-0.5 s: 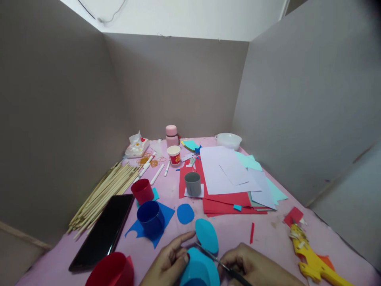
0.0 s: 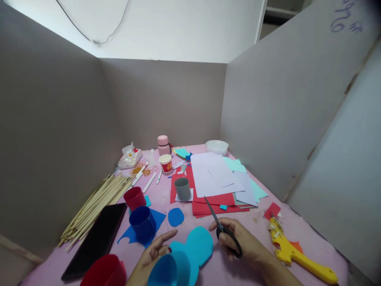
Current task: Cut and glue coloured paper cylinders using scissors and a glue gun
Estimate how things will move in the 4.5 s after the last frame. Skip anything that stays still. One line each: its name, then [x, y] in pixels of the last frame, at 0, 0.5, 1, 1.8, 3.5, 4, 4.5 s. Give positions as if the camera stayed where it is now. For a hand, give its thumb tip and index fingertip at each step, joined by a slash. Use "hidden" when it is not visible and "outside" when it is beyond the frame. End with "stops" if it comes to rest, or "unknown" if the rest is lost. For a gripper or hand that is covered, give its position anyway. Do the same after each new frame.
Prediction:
black-handled scissors: [220, 227] [219, 222] [242, 216] [239, 206] [223, 222] [213, 227] [209, 236]
light blue paper cylinder: [171, 271] [197, 249] [228, 205] [222, 204] [199, 231] [180, 217] [183, 220]
light blue paper circle: [200, 245] [201, 246] [201, 248] [167, 160] [176, 175] stops
left hand: [168, 244]/[177, 231] [191, 231]/[192, 219] [195, 241]/[191, 229] [165, 160]/[162, 158] unknown
right hand: [216, 236]/[209, 232] [214, 241]/[207, 222] [230, 211]/[232, 211] [228, 211]/[229, 209] [211, 230]/[210, 213] [212, 241]/[200, 224] [208, 246]/[192, 239]

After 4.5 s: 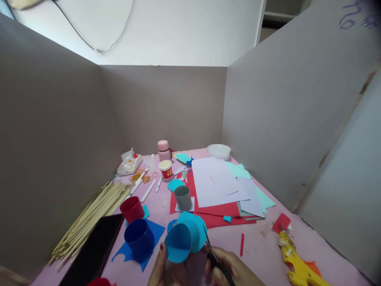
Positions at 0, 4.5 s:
black-handled scissors: [213, 258] [221, 254]
light blue paper cylinder: [183, 238] [195, 250]
left hand: [169, 235]/[186, 222] [177, 251]/[185, 226]
right hand: [212, 273]/[194, 261] [226, 269]/[205, 263]

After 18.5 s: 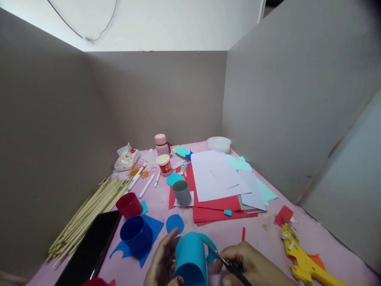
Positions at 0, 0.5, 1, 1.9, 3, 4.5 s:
black-handled scissors: [227, 265] [228, 245] [232, 263] [227, 244] [222, 256] [216, 264]
light blue paper cylinder: hidden [186, 265] [205, 271] [194, 250] [180, 245] [162, 241]
curved light blue paper strip: hidden [208, 231] [216, 230] [216, 228] [208, 242] [202, 248]
right hand: outside/[215, 284] [232, 254]/[216, 255] outside/[214, 256] [221, 249]/[212, 246] [224, 267]/[209, 265] [217, 276]/[203, 276]

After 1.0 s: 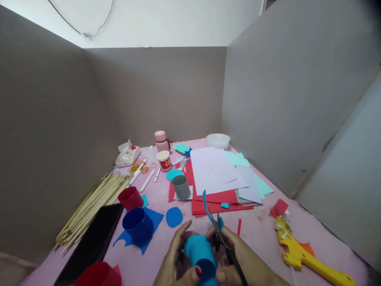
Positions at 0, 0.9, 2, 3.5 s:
black-handled scissors: [226, 248] [222, 232] [218, 244] [212, 250]
light blue paper cylinder: [201, 256] [191, 238] [178, 233] [161, 230]
curved light blue paper strip: [212, 219] [212, 219] [204, 231] [198, 236]
left hand: [190, 259]/[188, 222] [180, 254]/[186, 235] [172, 256]/[169, 221] [159, 239]/[176, 236]
right hand: [223, 285]/[209, 243] [216, 236]/[208, 235] [218, 253]/[205, 252] [212, 259]/[199, 261]

